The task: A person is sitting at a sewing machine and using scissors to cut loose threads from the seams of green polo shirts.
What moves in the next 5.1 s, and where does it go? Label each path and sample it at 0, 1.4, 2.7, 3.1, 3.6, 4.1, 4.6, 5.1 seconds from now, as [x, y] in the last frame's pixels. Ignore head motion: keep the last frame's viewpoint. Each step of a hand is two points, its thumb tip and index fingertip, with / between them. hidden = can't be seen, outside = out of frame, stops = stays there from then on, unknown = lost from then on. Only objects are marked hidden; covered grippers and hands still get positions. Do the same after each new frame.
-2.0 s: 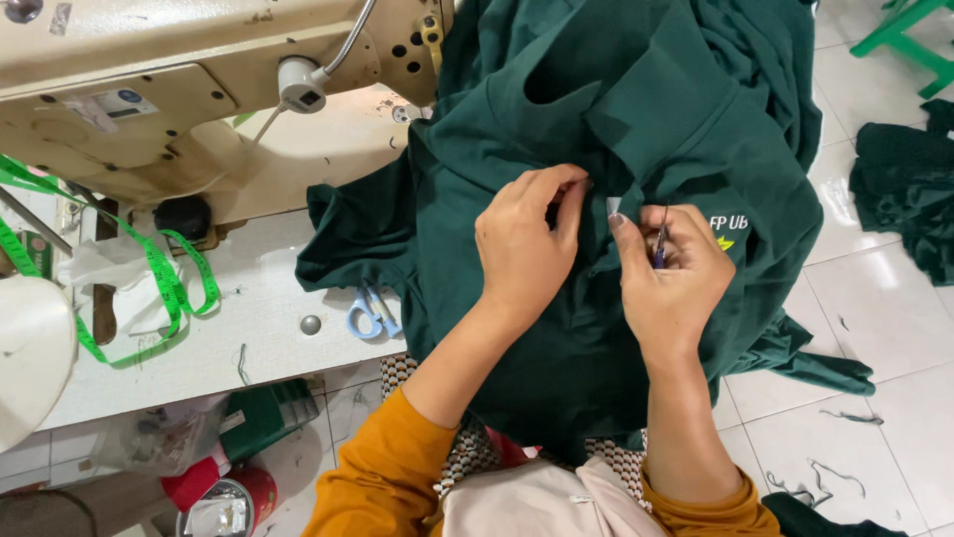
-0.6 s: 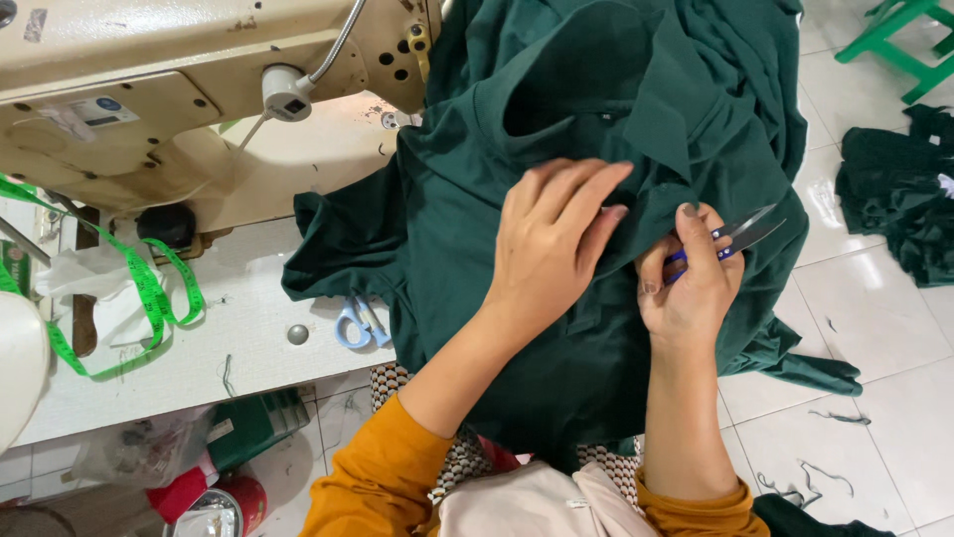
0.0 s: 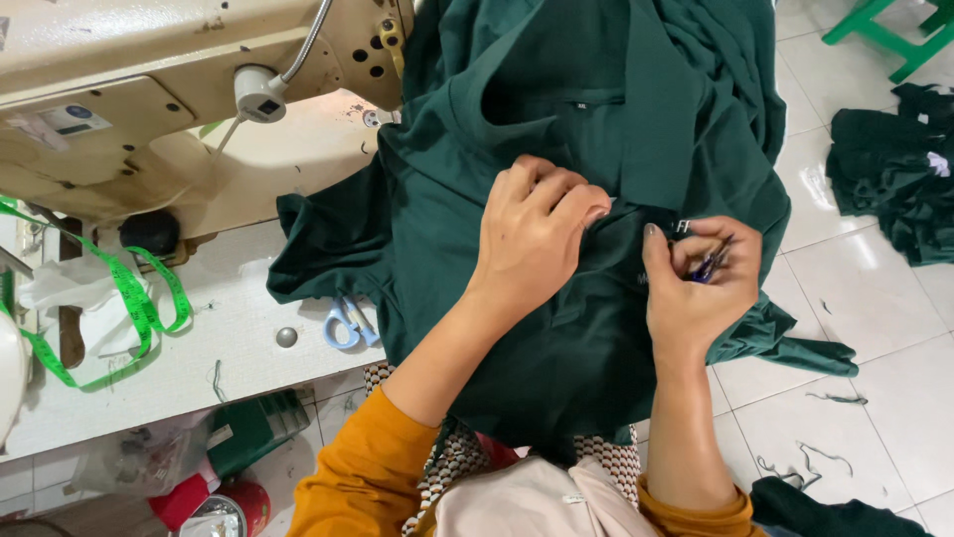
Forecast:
dark green polo shirt: [574, 261] [575, 261] [551, 265] [557, 267] [563, 265] [573, 276] [578, 285] [579, 277]
dark blue thread snips: [710, 263] [759, 257] [692, 415] [672, 244] [685, 250] [689, 254] [684, 260] [684, 269]
left hand: [601, 207]/[606, 211] [547, 220]/[589, 160] [548, 335]/[540, 318] [542, 344]/[551, 341] [613, 242]/[620, 209] [649, 212]/[646, 223] [653, 235]/[661, 232] [599, 179]/[614, 190]
right hand: [656, 234]/[683, 235] [730, 200]/[732, 198] [642, 425]/[674, 415] [620, 233]/[633, 233] [633, 234]/[644, 225] [639, 246]/[641, 237] [636, 251]/[638, 248] [636, 257]/[640, 254]

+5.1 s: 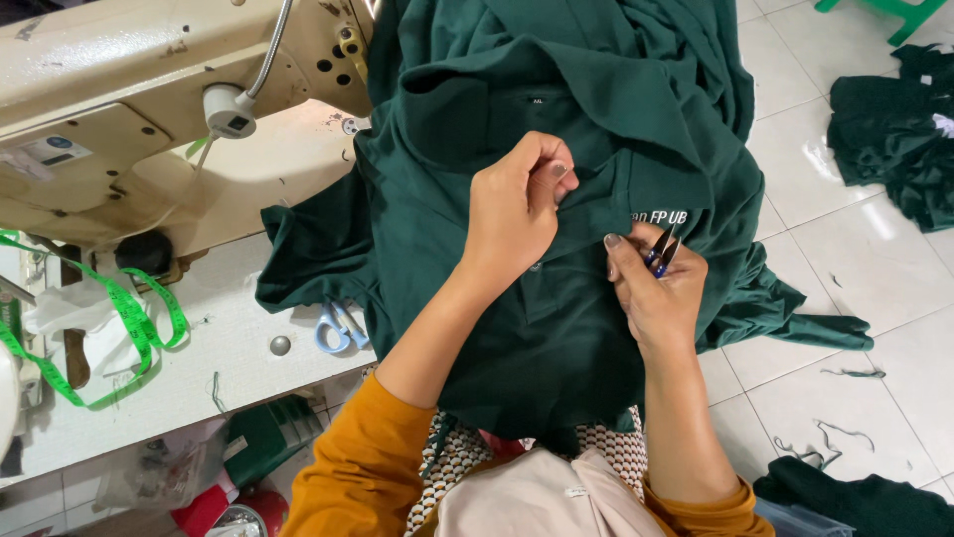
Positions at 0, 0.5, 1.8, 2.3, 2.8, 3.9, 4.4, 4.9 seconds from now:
dark green polo shirt: [555, 268] [556, 273] [543, 261] [536, 254] [525, 250] [515, 253] [528, 254] [534, 253]
dark blue thread snips: [660, 254] [658, 255] hidden [626, 236] [547, 214] [569, 202] [579, 213] [574, 217]
left hand: [562, 170]/[577, 180] [608, 197]/[610, 202] [585, 306]/[586, 311] [475, 314]/[483, 305] [501, 194]/[501, 186] [503, 215]/[502, 194] [508, 202]/[512, 193] [509, 198]/[519, 195]
right hand: [613, 245]/[616, 242] [611, 249]/[616, 245] [650, 241]/[648, 250] [583, 217]/[599, 229] [543, 199]/[544, 199] [534, 201]/[538, 202] [539, 204]/[541, 204] [538, 214]/[546, 199]

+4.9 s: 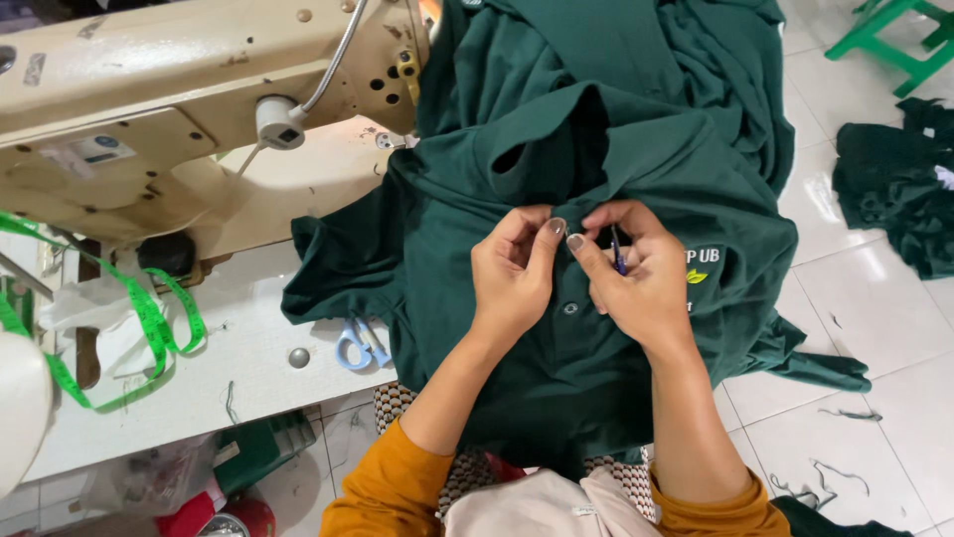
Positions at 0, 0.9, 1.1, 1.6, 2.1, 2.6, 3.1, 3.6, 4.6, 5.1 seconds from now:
dark green polo shirt: [574, 283] [571, 286] [574, 289] [573, 283] [560, 277] [554, 270] [567, 281] [600, 478] [604, 253] [610, 260]
dark blue thread snips: [617, 251] [617, 263] [621, 259] [637, 262] [573, 193] [731, 180] [715, 212] [650, 276] [529, 397] [599, 373]
left hand: [553, 227]/[564, 225] [550, 233]/[536, 251] [553, 236]/[542, 254] [559, 235]/[545, 236] [460, 314]/[455, 292] [316, 366]/[309, 333] [319, 306]/[315, 293] outside [464, 409]/[498, 404] [417, 343]/[424, 331]
right hand: [581, 245]/[589, 230] [575, 261]/[601, 248] [576, 253]/[604, 244] [596, 248]/[607, 235] [513, 223]/[607, 118] [669, 176]/[701, 165] [649, 221]/[691, 197] [481, 407]/[428, 441] [500, 376]/[509, 351] [557, 362]/[554, 353]

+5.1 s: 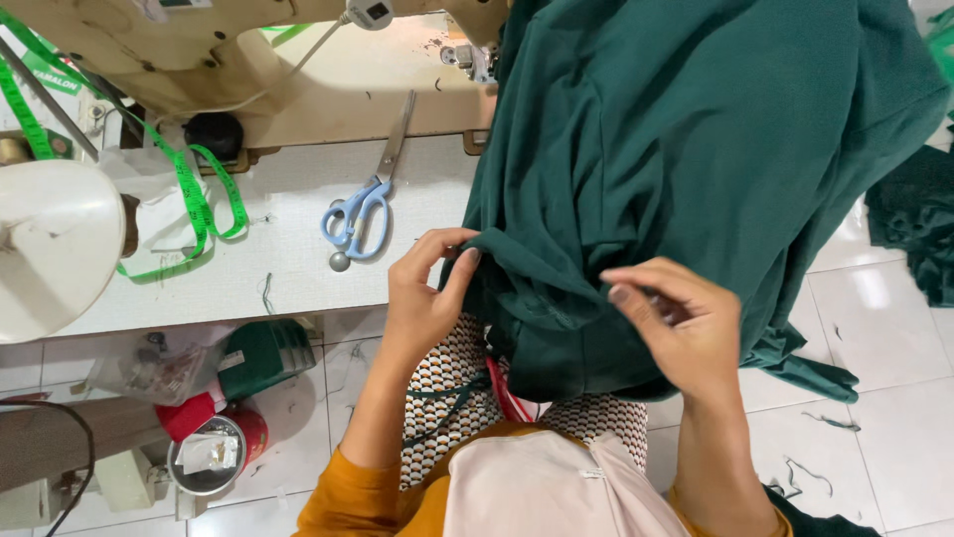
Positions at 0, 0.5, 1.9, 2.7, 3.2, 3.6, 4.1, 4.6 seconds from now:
dark green polo shirt: [693, 194] [667, 199] [665, 192] [675, 204] [684, 207] [702, 206] [704, 206] [634, 199]
dark blue thread snips: [660, 306] [711, 220] [633, 393] [670, 327] [725, 308] [704, 317] [665, 341] [626, 414]
left hand: [472, 255]/[481, 245] [455, 256]/[457, 248] [442, 258]/[458, 235] [446, 230]/[481, 206] [442, 244]/[529, 233] [523, 276]/[593, 222] [486, 181]/[549, 165] [563, 289]/[557, 245]
right hand: [617, 291]/[616, 281] [679, 201]/[682, 212] [591, 419]/[615, 426] [718, 263]/[725, 278] [724, 357]/[698, 350] [660, 320]/[668, 287] [641, 331]/[613, 332] [597, 430]/[602, 431]

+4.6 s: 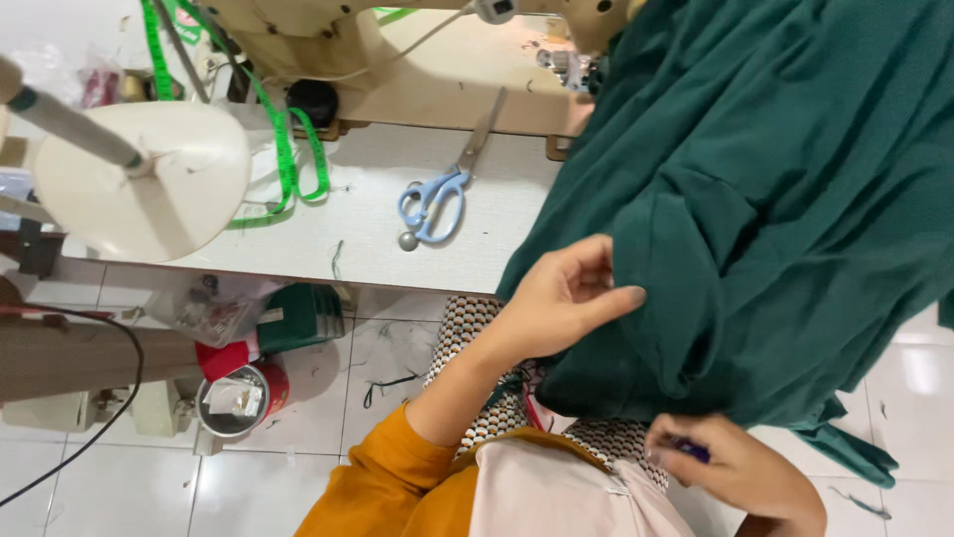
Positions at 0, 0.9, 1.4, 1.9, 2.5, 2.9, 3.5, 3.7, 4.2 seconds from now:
dark green polo shirt: [745, 231] [777, 244] [755, 228] [725, 231] [831, 212] [836, 227] [807, 223] [784, 228] [786, 236]
dark blue thread snips: [684, 446] [517, 215] stops
large scissors with light blue handles: [456, 175] [456, 175] [464, 186] [437, 194] [637, 442] [804, 430] [729, 439] [729, 437] [776, 437]
left hand: [648, 308]/[649, 263] [649, 312]/[638, 227] [649, 312]/[636, 238] [650, 313]/[671, 294] [690, 220]/[654, 99] [739, 273]/[742, 233] [632, 341]/[638, 264] [627, 350]/[630, 265] [635, 359]/[633, 301]
right hand: [647, 456]/[650, 458] [486, 228]/[479, 187] [426, 235]/[456, 223] [444, 244]/[463, 225] [653, 495]/[644, 469] [740, 503]/[772, 469] [691, 511]/[726, 476] [687, 475]/[743, 455] [786, 522]/[824, 479]

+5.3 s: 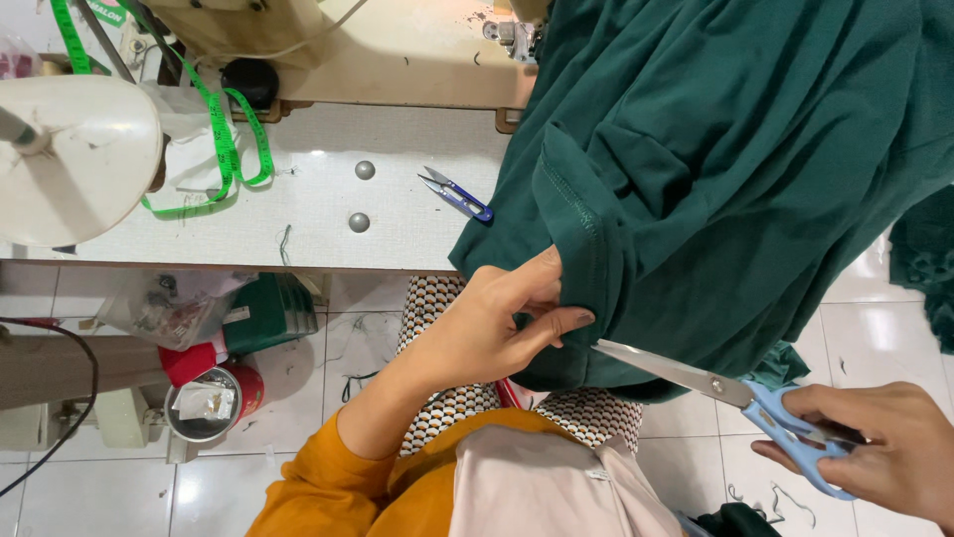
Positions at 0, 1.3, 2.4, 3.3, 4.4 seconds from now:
dark green polo shirt: [708, 194] [717, 204] [716, 206] [719, 210] [702, 208]
large scissors with light blue handles: [738, 395] [703, 403] [690, 404] [669, 405] [640, 402]
left hand: [584, 327]/[574, 310] [561, 331]/[574, 313] [569, 338]/[577, 301] [583, 355]/[581, 317] [544, 344]/[553, 324]
right hand: [772, 480]/[783, 433] [694, 460]/[732, 433] [680, 461]/[708, 434] [648, 448]/[695, 437] [621, 450]/[668, 439]

